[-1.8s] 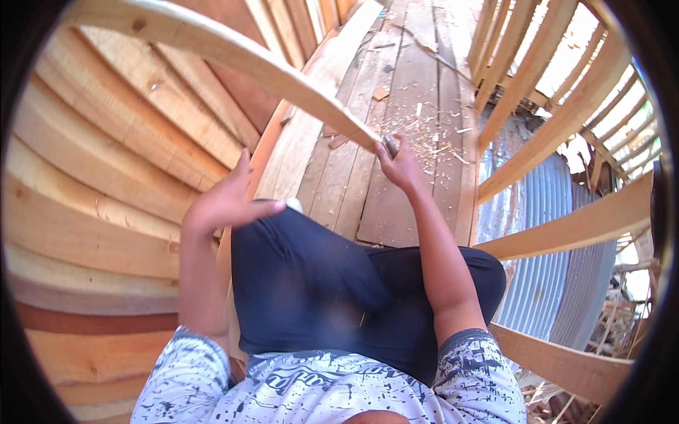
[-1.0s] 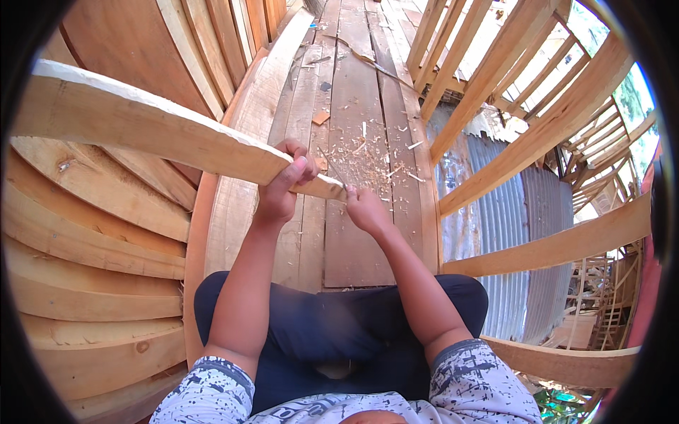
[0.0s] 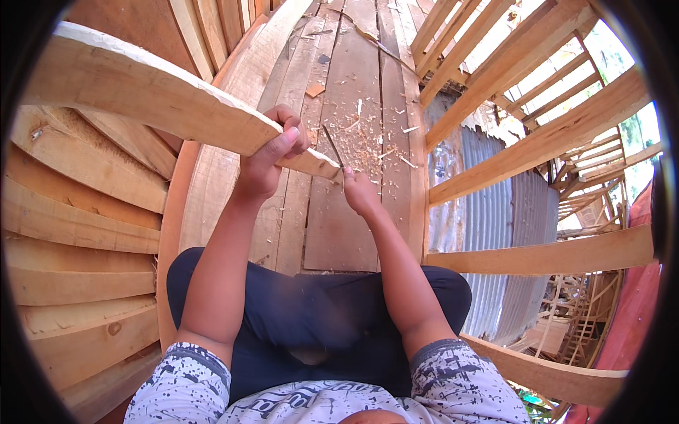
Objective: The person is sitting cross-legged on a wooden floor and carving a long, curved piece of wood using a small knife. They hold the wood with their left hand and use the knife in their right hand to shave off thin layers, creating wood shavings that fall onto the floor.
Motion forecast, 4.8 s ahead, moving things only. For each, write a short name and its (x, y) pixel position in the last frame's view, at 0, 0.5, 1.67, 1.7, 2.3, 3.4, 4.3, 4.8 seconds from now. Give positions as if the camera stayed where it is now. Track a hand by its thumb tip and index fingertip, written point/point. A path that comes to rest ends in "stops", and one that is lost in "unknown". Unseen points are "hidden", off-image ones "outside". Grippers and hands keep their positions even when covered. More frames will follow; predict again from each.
long tapered wooden plank: (186, 108) (156, 106) (157, 90) (161, 92) (173, 105) (159, 107) (127, 102) (146, 98)
small carving knife: (336, 152) (335, 175) (321, 156) (323, 155) (330, 160) (331, 169) (316, 158) (351, 181)
left hand: (292, 132)/(287, 139) (289, 139)/(284, 143) (286, 145)/(284, 143) (290, 146)/(288, 143) (295, 146)/(292, 146) (288, 131)/(284, 142) (284, 132)/(279, 140) (292, 132)/(286, 137)
right hand: (342, 167)/(343, 189) (341, 173)/(347, 190) (336, 169)/(340, 190) (341, 171)/(345, 191) (342, 185)/(345, 207) (334, 171)/(338, 190) (335, 172)/(338, 184) (343, 179)/(348, 188)

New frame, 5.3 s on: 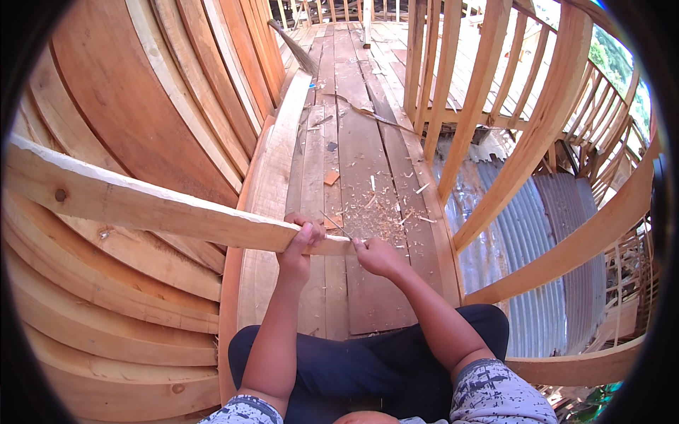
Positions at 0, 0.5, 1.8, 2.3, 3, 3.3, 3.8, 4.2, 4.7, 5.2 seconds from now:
long tapered wooden plank: (180, 215) (222, 222) (247, 232) (243, 233) (242, 229) (241, 230) (244, 223) (238, 229) (239, 224) (242, 224)
small carving knife: (344, 233) (382, 245) (374, 236) (343, 231) (349, 229) (349, 238) (359, 239) (337, 237) (364, 234) (364, 238)
left hand: (308, 225)/(307, 230) (314, 227)/(312, 236) (315, 246)/(317, 248) (310, 241)/(307, 245) (311, 230)/(308, 238) (306, 219)/(310, 227) (301, 213)/(304, 221) (300, 215)/(303, 224) (305, 214)/(309, 227) (306, 215)/(309, 227)
right hand: (358, 240)/(369, 254) (377, 243)/(386, 255) (378, 244)/(386, 261) (363, 246)/(373, 262) (366, 243)/(377, 263) (363, 242)/(371, 261) (359, 238)/(368, 261) (353, 243)/(361, 261) (367, 240)/(373, 261) (367, 242)/(375, 262)

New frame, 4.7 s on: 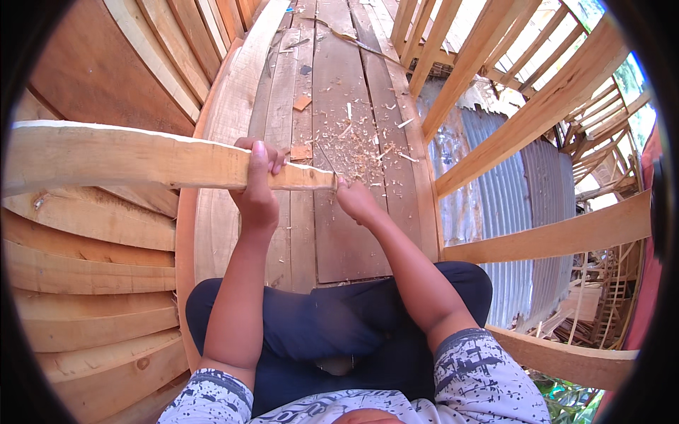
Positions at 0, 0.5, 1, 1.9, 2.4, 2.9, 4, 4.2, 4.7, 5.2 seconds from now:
long tapered wooden plank: (175, 161) (179, 161) (172, 168) (151, 164) (125, 156) (135, 163) (167, 172) (173, 171) (172, 176) (172, 180)
small carving knife: (332, 169) (332, 174) (304, 163) (304, 160) (335, 166) (308, 160) (335, 176) (339, 175) (329, 177) (314, 168)
left hand: (260, 143)/(264, 159) (261, 143)/(265, 160) (257, 146)/(261, 162) (261, 149)/(263, 157) (272, 168)/(266, 165) (276, 176)/(268, 172) (272, 182)/(260, 170) (275, 183)/(265, 170) (273, 179)/(262, 173) (272, 185)/(261, 174)
right hand: (335, 176)/(341, 200) (334, 177)/(343, 201) (328, 180)/(336, 199) (325, 176)/(334, 197) (339, 175)/(351, 199) (333, 177)/(345, 197) (335, 181)/(348, 196) (340, 182)/(351, 196) (334, 182)/(347, 198) (340, 183)/(353, 192)

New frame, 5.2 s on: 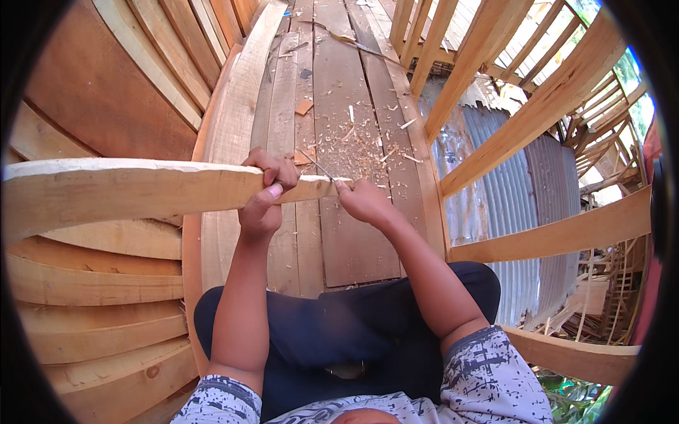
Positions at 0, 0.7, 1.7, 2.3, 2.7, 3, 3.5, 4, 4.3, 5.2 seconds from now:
long tapered wooden plank: (178, 188) (185, 172) (191, 176) (186, 176) (173, 185) (172, 184) (179, 175) (172, 185) (173, 185) (168, 177)
small carving knife: (323, 171) (341, 173) (344, 176) (352, 180) (315, 168) (318, 169) (360, 185) (317, 167) (316, 167) (354, 178)
left hand: (281, 191)/(269, 180) (277, 170)/(264, 166) (280, 175)/(266, 172) (279, 174)/(269, 171) (279, 178)/(266, 176) (281, 179)/(267, 176) (285, 179)/(273, 174) (280, 182)/(266, 180) (277, 183)/(265, 178) (286, 180)/(271, 176)
right hand: (349, 186)/(362, 195) (343, 182)/(355, 200) (343, 180)/(352, 200) (349, 182)/(358, 200) (339, 183)/(351, 203) (340, 184)/(351, 206) (355, 184)/(366, 200) (338, 183)/(349, 203) (337, 182)/(348, 200) (361, 191)/(370, 200)

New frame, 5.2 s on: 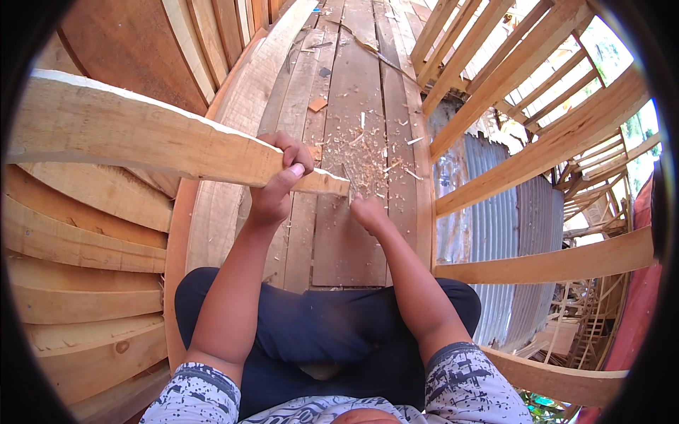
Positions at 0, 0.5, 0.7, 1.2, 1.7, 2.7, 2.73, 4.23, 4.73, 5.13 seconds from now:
long tapered wooden plank: (178, 143) (179, 147) (179, 143) (181, 153) (192, 146) (173, 149) (175, 148) (176, 148) (176, 144) (181, 150)
small carving knife: (350, 183) (316, 160) (340, 179) (319, 165) (339, 171) (325, 178) (323, 176) (320, 174) (338, 172) (322, 174)
right hand: (356, 197)/(361, 207) (338, 182)/(345, 208) (342, 183)/(349, 208) (337, 183)/(348, 205) (349, 184)/(355, 203) (336, 184)/(344, 201) (332, 185)/(341, 200) (330, 181)/(342, 201) (349, 185)/(357, 201) (330, 179)/(342, 205)

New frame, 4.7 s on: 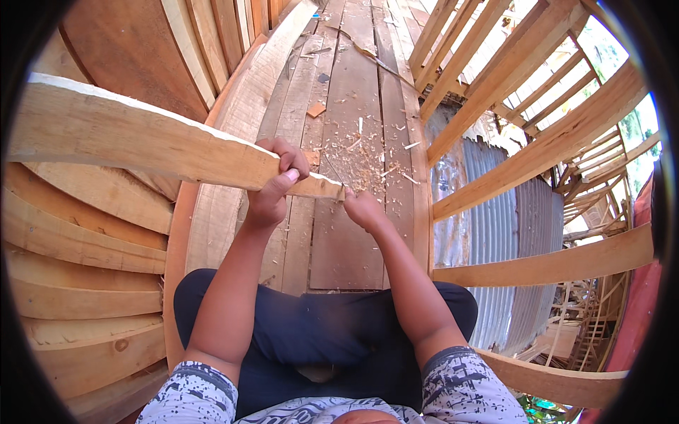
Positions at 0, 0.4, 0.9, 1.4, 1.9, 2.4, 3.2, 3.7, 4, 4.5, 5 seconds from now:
long tapered wooden plank: (178, 147) (183, 153) (187, 147) (192, 154) (177, 138) (179, 158) (182, 158) (185, 157) (177, 164) (178, 159) (182, 160)
small carving knife: (337, 177) (321, 179) (349, 188) (315, 164) (335, 175) (342, 182) (342, 176) (345, 183) (309, 164) (319, 168) (349, 189)
left hand: (293, 177)/(283, 169) (293, 178)/(280, 171) (301, 175)/(284, 167) (292, 177)/(279, 168) (280, 144)/(270, 135) (224, 130)/(233, 158) (235, 135)/(237, 162) (235, 128)/(240, 159) (221, 133)/(228, 163) (250, 146)/(247, 159) (261, 155)/(251, 164)
right hand: (348, 190)/(357, 205) (329, 184)/(341, 210) (353, 192)/(360, 208) (330, 183)/(342, 209) (345, 188)/(354, 204) (347, 189)/(355, 211) (351, 189)/(358, 209) (352, 188)/(359, 207) (327, 185)/(341, 207) (330, 184)/(342, 207) (349, 192)/(358, 206)

